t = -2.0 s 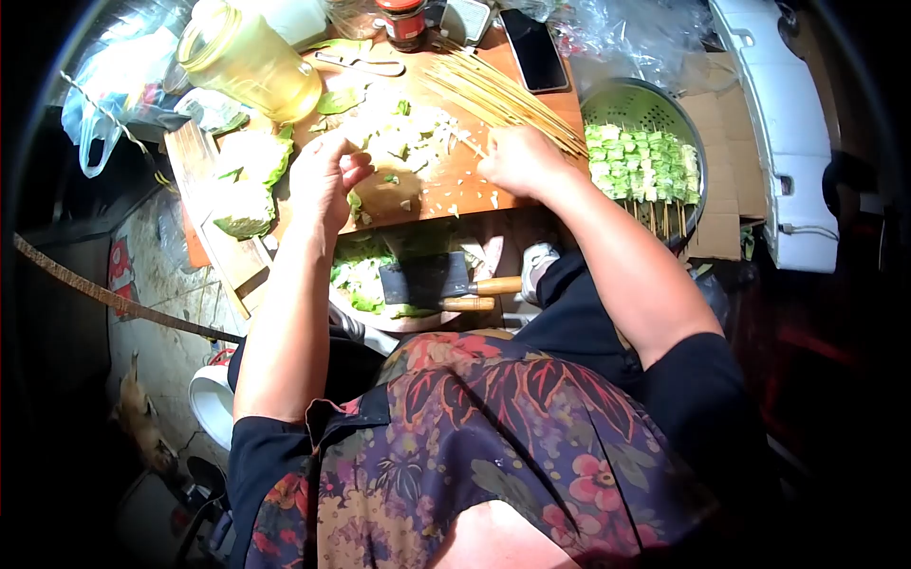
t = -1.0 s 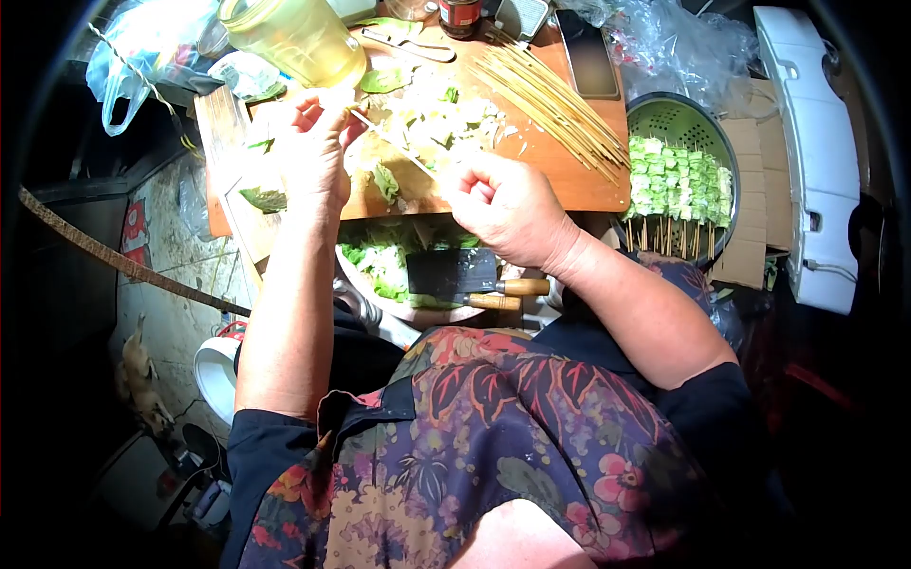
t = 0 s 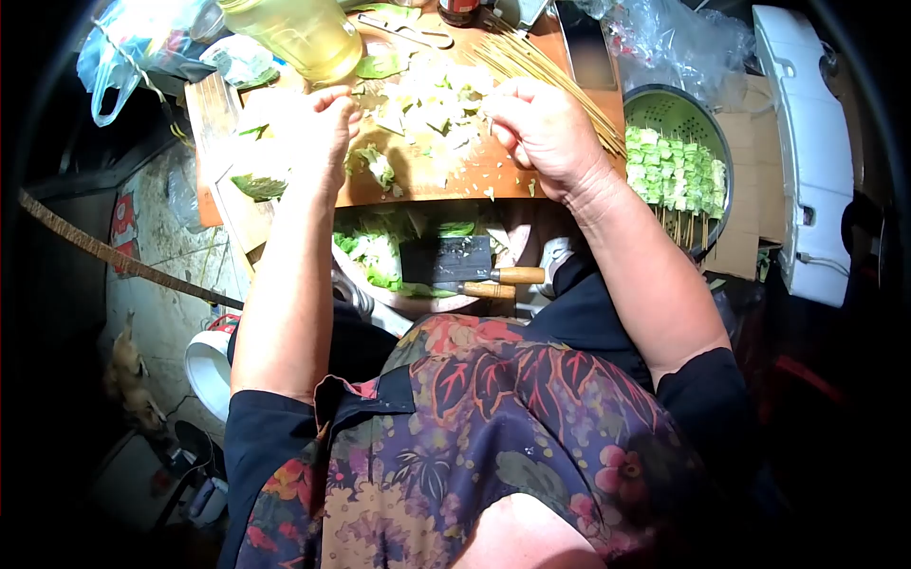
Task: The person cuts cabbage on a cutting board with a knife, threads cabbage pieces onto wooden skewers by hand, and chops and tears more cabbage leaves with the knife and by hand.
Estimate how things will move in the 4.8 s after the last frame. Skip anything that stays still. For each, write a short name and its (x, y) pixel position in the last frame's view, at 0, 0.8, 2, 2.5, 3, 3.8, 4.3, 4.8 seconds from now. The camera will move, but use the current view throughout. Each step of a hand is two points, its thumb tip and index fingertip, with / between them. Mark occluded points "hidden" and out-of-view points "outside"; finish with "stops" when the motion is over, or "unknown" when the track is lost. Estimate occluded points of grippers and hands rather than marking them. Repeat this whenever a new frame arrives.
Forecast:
wooden skewer for cabbage: (448, 97) (434, 93) (426, 105) (442, 97) (456, 75) (438, 73) (410, 101) (412, 105)
left hand: (355, 101)/(354, 92) (382, 97)/(377, 101) (386, 89)/(395, 79) (388, 159)/(387, 149) (384, 90)/(381, 88) (371, 88)/(368, 90) (341, 75)/(339, 72) (347, 66)/(336, 58)
right hand: (481, 102)/(482, 112) (471, 125)/(477, 137) (463, 133)/(468, 144) (475, 103)/(479, 113) (486, 97)/(489, 107) (481, 114)/(483, 124) (457, 140)/(465, 150) (464, 146)/(465, 154)

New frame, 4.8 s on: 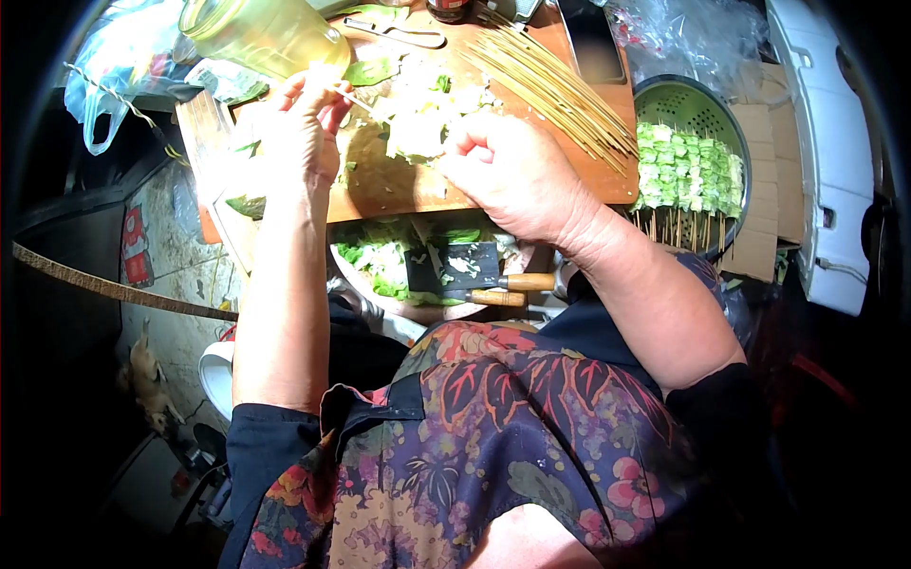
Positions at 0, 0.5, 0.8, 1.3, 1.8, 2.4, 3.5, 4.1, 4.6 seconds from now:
wooden skewer for cabbage: (393, 124) (418, 110) (417, 102) (435, 94) (428, 98) (411, 126) (439, 103) (453, 91) (417, 121)
left hand: (328, 81)/(317, 72) (371, 93)/(381, 77) (359, 85)/(373, 68) (384, 115)/(372, 105) (383, 117)/(373, 112) (350, 90)/(341, 86) (395, 113)/(394, 111) (437, 113)/(425, 122) (331, 82)/(335, 76)
right hand: (452, 166)/(455, 173) (463, 151)/(467, 155) (465, 134)/(472, 144) (475, 125)/(483, 138) (466, 136)/(479, 145) (459, 161)/(473, 169) (484, 131)/(495, 139) (495, 131)/(506, 139) (471, 163)/(483, 166)

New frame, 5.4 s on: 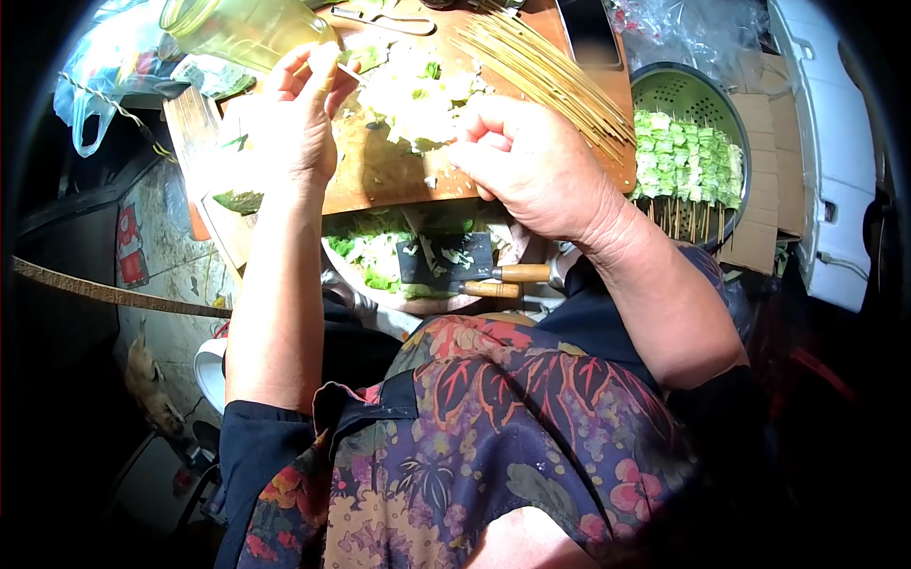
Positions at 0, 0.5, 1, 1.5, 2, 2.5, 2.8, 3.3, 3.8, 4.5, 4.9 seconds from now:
wooden skewer for cabbage: (401, 110) (411, 102) (435, 70) (455, 53) (447, 62) (384, 116) (376, 118) (388, 115) (394, 108) (369, 139) (392, 139)
left hand: (328, 58)/(322, 49) (367, 71)/(368, 49) (355, 64)/(354, 53) (418, 89)/(410, 95) (403, 81)/(394, 84) (303, 73)/(306, 74) (293, 74)/(299, 75) (304, 66)/(304, 55) (328, 70)/(337, 50) (309, 80)/(342, 80) (346, 82)/(374, 85)
right hand: (453, 154)/(465, 160) (458, 150)/(464, 163) (493, 100)/(491, 110) (503, 93)/(500, 101) (498, 99)/(493, 105) (441, 153)/(452, 163) (433, 159)/(446, 168) (445, 161)/(453, 168) (445, 154)/(454, 163) (424, 187)/(431, 198) (436, 178)/(440, 189)

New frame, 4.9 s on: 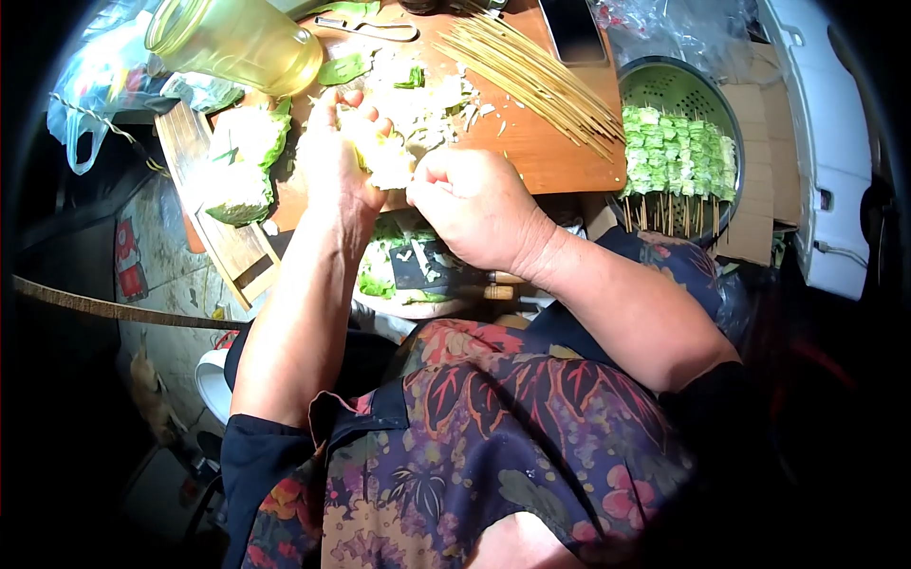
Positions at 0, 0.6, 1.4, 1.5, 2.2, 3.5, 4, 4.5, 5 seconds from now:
wooden skewer for cabbage: (374, 148) (466, 35) (425, 68) (427, 61) (487, 28) (498, 31) (501, 32) stops
left hand: (329, 93)/(356, 95) (397, 76)/(406, 57) (362, 85)/(362, 83) (390, 126)/(390, 124) (442, 81)/(431, 70) (451, 108)/(436, 95) (445, 94)/(439, 82) (452, 90)/(440, 66) (433, 62)/(423, 65)
right hand: (419, 185)/(424, 196) (507, 87)/(497, 113) (477, 117)/(472, 141) (483, 111)/(475, 132) (533, 88)/(524, 114) (538, 90)/(522, 111) (542, 91)/(527, 111) stops

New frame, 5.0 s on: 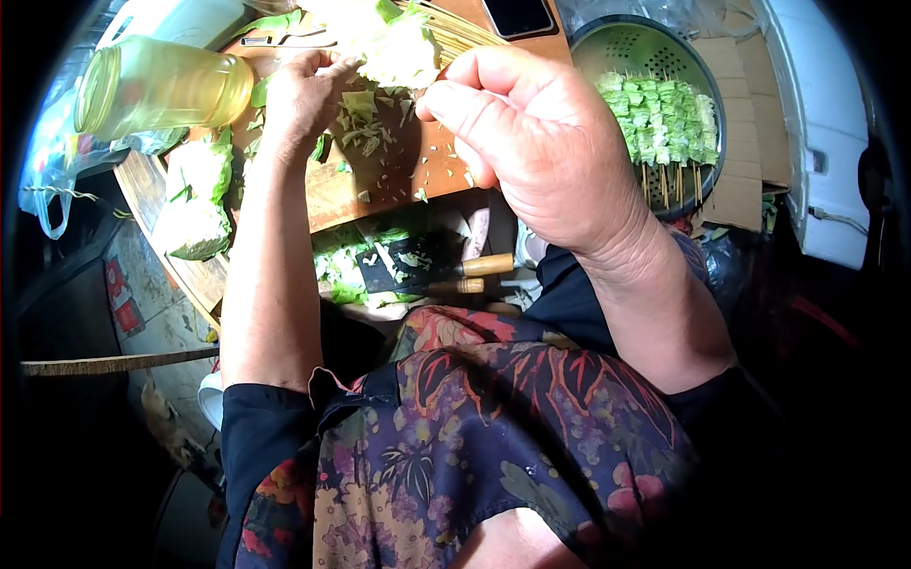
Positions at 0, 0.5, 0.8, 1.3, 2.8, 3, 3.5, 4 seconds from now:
wooden skewer for cabbage: (379, 37) (368, 47) (365, 52) (302, 110) (243, 160) (266, 151) (275, 132) (259, 174)
green cabbage piece: hidden hidden hidden (309, 159) (309, 159) (309, 159) (319, 158) (205, 120)
left hand: (355, 65)/(348, 69) (364, 98)/(348, 93) (359, 100)/(341, 95) (238, 67)/(241, 69) (182, 134)/(185, 112) (244, 136)/(246, 125) (316, 148)/(305, 149) (200, 124)/(206, 114)
right hand: (436, 94)/(426, 117) (423, 103)/(419, 124) (422, 108)/(418, 128) (387, 153)/(401, 174) (326, 201)/(347, 222) (335, 181)/(342, 200) (337, 173)/(345, 193) (337, 211)/(350, 226)

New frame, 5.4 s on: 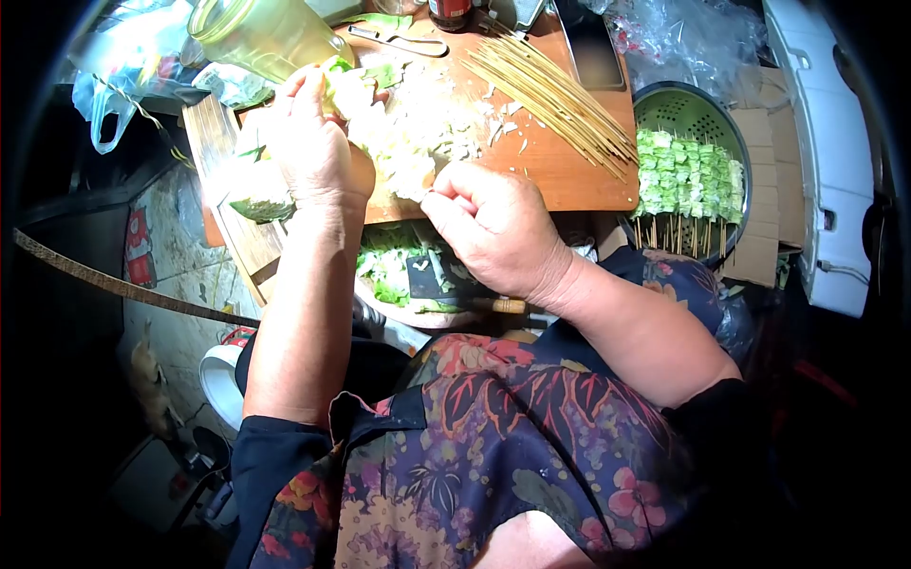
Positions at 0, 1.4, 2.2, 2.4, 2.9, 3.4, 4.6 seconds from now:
wooden skewer for cabbage: (382, 139) (388, 209) (782, 277) (760, 233) (734, 198) (738, 201) (730, 221)
cleaver with wooden handle: (444, 276) (444, 276) (444, 276) (444, 276) (444, 276) (444, 276) (462, 273)
green cabbage piece: (336, 71) (308, 303) (848, 368) (795, 227) hidden hidden hidden
left hand: (313, 75)/(322, 63) (345, 182)/(341, 173) (431, 317)/(431, 290) (430, 318)/(431, 293) (447, 335)/(442, 312) (451, 334)/(445, 309) (263, 198)/(241, 188)
right hand: (433, 199)/(445, 211) (453, 258)/(461, 274) (730, 323)/(719, 306) (732, 268)/(727, 254) (722, 220)/(720, 216) (725, 227)/(720, 223) (525, 309)/(514, 294)

